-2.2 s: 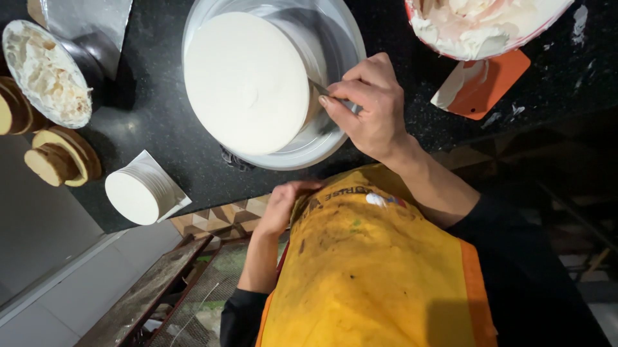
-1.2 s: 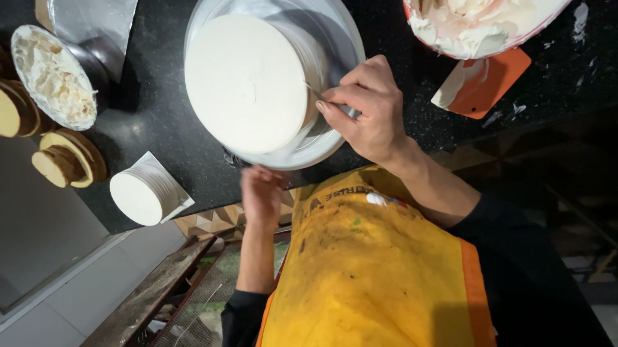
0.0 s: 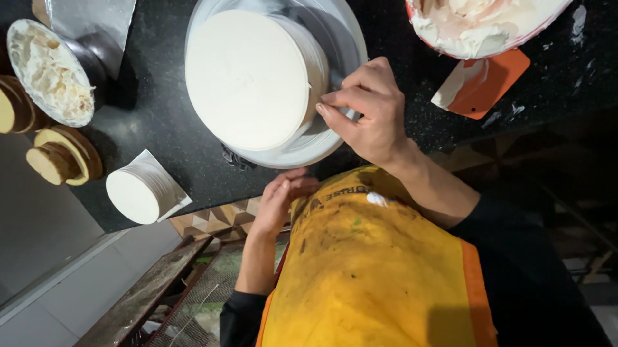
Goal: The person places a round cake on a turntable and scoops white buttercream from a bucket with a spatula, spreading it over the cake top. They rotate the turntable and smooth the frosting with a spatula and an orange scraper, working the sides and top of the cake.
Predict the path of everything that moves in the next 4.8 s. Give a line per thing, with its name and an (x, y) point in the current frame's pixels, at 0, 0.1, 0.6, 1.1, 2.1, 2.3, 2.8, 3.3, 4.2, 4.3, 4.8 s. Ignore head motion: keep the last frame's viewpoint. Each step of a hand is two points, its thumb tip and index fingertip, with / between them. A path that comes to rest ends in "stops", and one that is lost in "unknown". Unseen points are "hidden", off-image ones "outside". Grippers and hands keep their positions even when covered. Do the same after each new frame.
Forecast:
round metal turntable: (276, 76) (276, 77) (278, 78) (266, 72) (231, 61) (231, 61) (231, 61) (254, 62) (263, 67) stops
long metal icing spatula: hidden hidden hidden (378, 122) (475, 28) (246, 138) (286, 167) (424, 71) (382, 50) (379, 48) (371, 47)
small metal scraper: (321, 99) (320, 100) (319, 99) (407, 104) hidden hidden hidden hidden hidden hidden hidden
dark wiping cloth: (235, 158) (235, 158) (235, 158) (235, 158) (182, 153) (173, 193) (111, 172) (240, 163) stops
left hand: (275, 173)/(290, 172) (267, 168)/(283, 169) (244, 170)/(267, 168) (235, 161)/(248, 165) (205, 141)/(195, 128) (182, 167)/(183, 145) (150, 134)/(162, 134) (187, 42)/(204, 45) (399, 167)/(409, 120) (399, 162)/(405, 115) (399, 161)/(403, 113)
right hand: (322, 106)/(330, 100) (321, 106)/(329, 100) (321, 110)/(328, 103) (409, 115)/(414, 113) (413, 122)/(416, 117) (284, 163)/(292, 156) (325, 182)/(331, 172) (419, 108)/(414, 83) (395, 78)/(395, 32) (397, 78)/(395, 32) (387, 76)/(387, 30)

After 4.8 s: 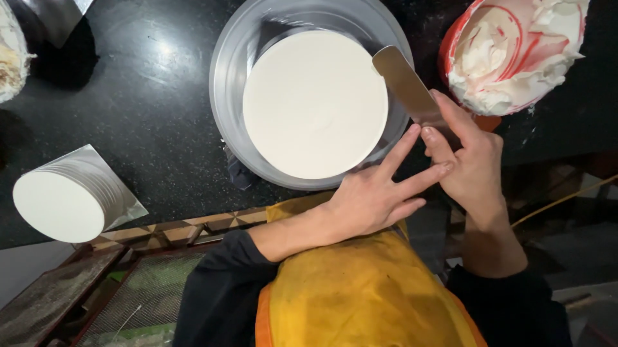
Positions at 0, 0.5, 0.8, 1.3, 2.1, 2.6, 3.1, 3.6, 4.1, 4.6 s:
round metal turntable: (311, 90) (311, 90) (311, 90) (311, 90) (311, 90) (310, 75) (329, 95) stops
long metal icing spatula: (416, 100) (414, 99) (414, 99) (414, 99) (468, 113) (450, 133) (390, 172) (384, 159) (377, 158) (370, 158)
left hand: (420, 201)/(452, 168) (421, 201)/(449, 169) (421, 201)/(448, 168) (422, 201)/(445, 170) (306, 178)/(296, 143) (208, 82)/(227, 92) (373, 252)/(394, 211) (366, 246)/(389, 198) (359, 246)/(382, 198) (352, 246)/(376, 198)
right hand: (425, 128)/(435, 92) (424, 128)/(433, 93) (423, 128)/(431, 92) (422, 128)/(429, 93) (463, 147)/(471, 110) (439, 166)/(455, 136) (400, 222)/(406, 179) (393, 214)/(398, 170) (388, 213)/(389, 169) (381, 213)/(382, 169)

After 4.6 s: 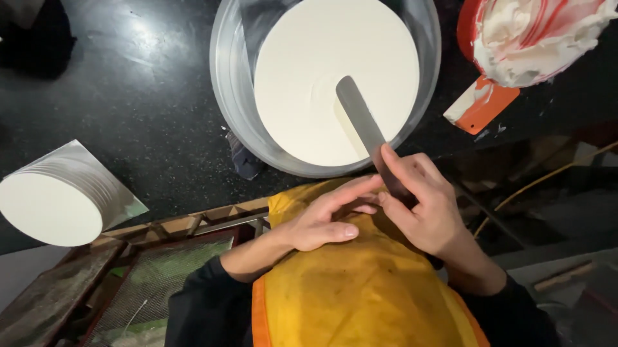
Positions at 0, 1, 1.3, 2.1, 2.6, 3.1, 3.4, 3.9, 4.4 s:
round metal turntable: (325, 66) (333, 59) (326, 49) (296, 18) (296, 18) (290, 28) (312, 28) stops
long metal icing spatula: (371, 135) (502, 97) (496, 57) (229, 136) (207, 157) (424, 63) (480, 61) (448, 42) (421, 17)
dark wiping cloth: (246, 161) (246, 161) (246, 161) (174, 165) (103, 160) (176, 141) (213, 131) stops
left hand: (355, 231)/(378, 179) (284, 181)/(291, 159) (275, 156)/(276, 130) (170, 142)/(172, 119) (118, 128)/(119, 126) (203, 83)/(212, 74) (290, 142)/(297, 137) (244, 117)/(264, 123) (250, 121)/(267, 125)
right hand: (384, 195)/(385, 147) (475, 148)/(496, 110) (464, 109)/(501, 68) (270, 164)/(276, 157) (262, 177)/(266, 162) (437, 153)/(431, 105) (477, 147)/(494, 92) (458, 125)/(474, 75) (451, 105)/(453, 50)

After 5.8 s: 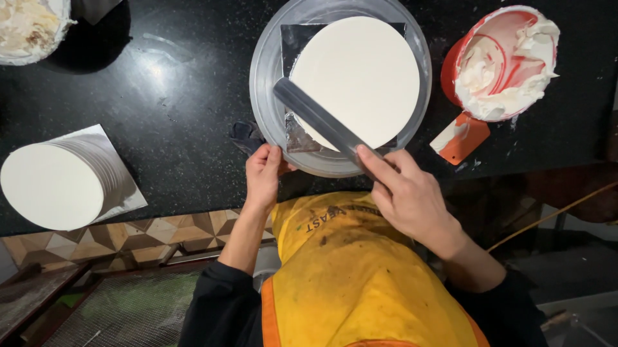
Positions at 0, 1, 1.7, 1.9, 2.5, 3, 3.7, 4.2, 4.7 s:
white frosted cake on silver board: (354, 86) (341, 85) (262, 168) (214, 170) (179, 153) (170, 156) (134, 155) stops
taller white frosted cake on silver board: (63, 183) (63, 183) (63, 183) (63, 183) (63, 183) (63, 183) (119, 129) (127, 132) (114, 111)
long metal icing spatula: (335, 133) (426, 86) (417, 97) (422, 94) (449, 90) (439, 111) (415, 143) (366, 168) (364, 175)
left hand: (275, 146)/(286, 152) (283, 138)/(276, 136) (234, 184)/(245, 161) (202, 188)/(209, 167) (187, 178)/(193, 159) (207, 175)/(203, 164) (125, 179)/(130, 173) (138, 165)/(138, 165) (96, 143)/(109, 124)
right hand: (376, 185)/(360, 147) (411, 121)/(409, 106) (400, 131)/(401, 103) (405, 129)/(407, 99) (426, 130)/(431, 100) (418, 147)/(421, 117) (395, 177)/(401, 149) (347, 193)/(357, 165) (343, 200)/(354, 172)

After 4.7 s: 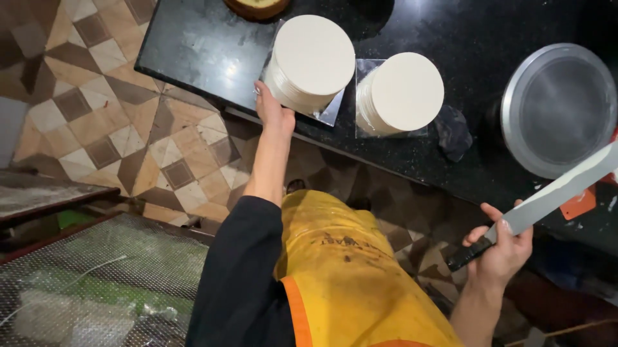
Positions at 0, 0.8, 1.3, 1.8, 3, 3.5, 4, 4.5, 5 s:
taller white frosted cake on silver board: (310, 61) (417, 79) (548, 122) (527, 114) (513, 100) (521, 99) (554, 100) stops
round metal turntable: (560, 111) (560, 111) (560, 111) (560, 111) (515, 108) (505, 105) (508, 103) (506, 105) (538, 102)
long metal icing spatula: (541, 204) (585, 227) (548, 199) (568, 189) (599, 151) (573, 147) (609, 140) (580, 203) (542, 197)
left hand: (256, 81)/(270, 73) (331, 97)/(355, 82) (451, 122)/(467, 115) (444, 154)/(439, 133) (453, 169)/(446, 147) (454, 156)/(446, 122) (451, 183)/(449, 159) (423, 143)/(404, 121) (462, 167)/(457, 106)
right hand: (504, 220)/(519, 200) (534, 229)/(545, 216) (514, 194)/(516, 189) (514, 183)/(518, 180) (555, 166)/(554, 158) (541, 162)/(536, 150) (571, 164)/(567, 149) (576, 231)/(575, 217) (558, 223)/(554, 210)

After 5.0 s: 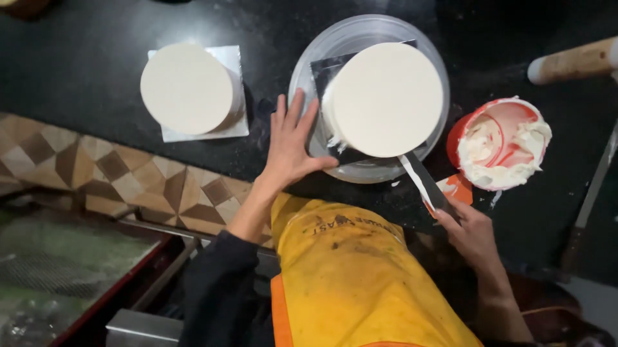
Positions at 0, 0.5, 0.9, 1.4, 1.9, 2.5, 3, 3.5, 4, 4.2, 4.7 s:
round metal turntable: (369, 98) (359, 99) (357, 97) (378, 92) (365, 111) stops
long metal icing spatula: (427, 187) (415, 176) (410, 173) (438, 213) (427, 219) (313, 191) (326, 209) (545, 189) (557, 164) (512, 190) (486, 186)
dark wiping cloth: (276, 120) (276, 120) (276, 120) (276, 120) (276, 120) (267, 201) (258, 179) (257, 155) stops
left hand: (333, 164)/(314, 102) (338, 167)/(316, 105) (338, 166)/(315, 104) (336, 169)/(313, 109) (319, 155)/(291, 110) (269, 199)/(254, 163) (249, 169)/(229, 163) (401, 190)/(402, 170) (428, 161)/(429, 158) (428, 164)/(428, 158) (403, 208)/(411, 196)
right hand: (437, 213)/(439, 199) (416, 191)/(418, 178) (413, 189)/(413, 176) (450, 243)/(448, 227) (439, 247)/(435, 233) (343, 209)/(342, 200) (364, 228)/(367, 221) (571, 216)/(581, 220) (588, 199)/(602, 188) (530, 202)/(535, 196) (497, 218)/(487, 202)

